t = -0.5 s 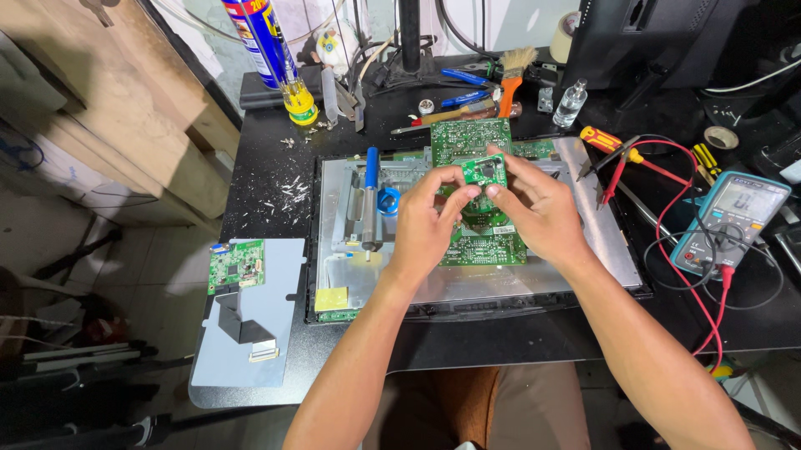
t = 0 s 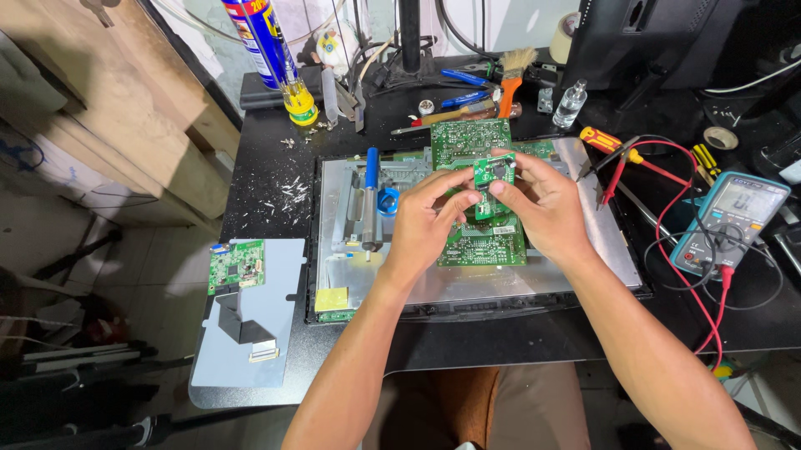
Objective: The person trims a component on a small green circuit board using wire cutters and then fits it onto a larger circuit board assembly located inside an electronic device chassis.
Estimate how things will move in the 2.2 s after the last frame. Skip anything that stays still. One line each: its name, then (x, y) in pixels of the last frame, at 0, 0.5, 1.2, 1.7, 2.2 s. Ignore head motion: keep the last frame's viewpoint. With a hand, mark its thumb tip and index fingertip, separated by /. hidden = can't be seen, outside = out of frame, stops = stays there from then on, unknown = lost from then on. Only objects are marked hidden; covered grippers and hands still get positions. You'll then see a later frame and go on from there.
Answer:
small green circuit board: (492, 185) (498, 183) (500, 181) (501, 183) (515, 168)
left hand: (477, 194)/(477, 172) (480, 195)/(478, 179) (486, 199)/(480, 187) (489, 185)/(486, 164) (504, 188)/(503, 171)
right hand: (494, 189)/(495, 155) (494, 193)/(496, 169) (505, 184)/(516, 170) (505, 180)/(511, 148) (515, 179)/(531, 149)

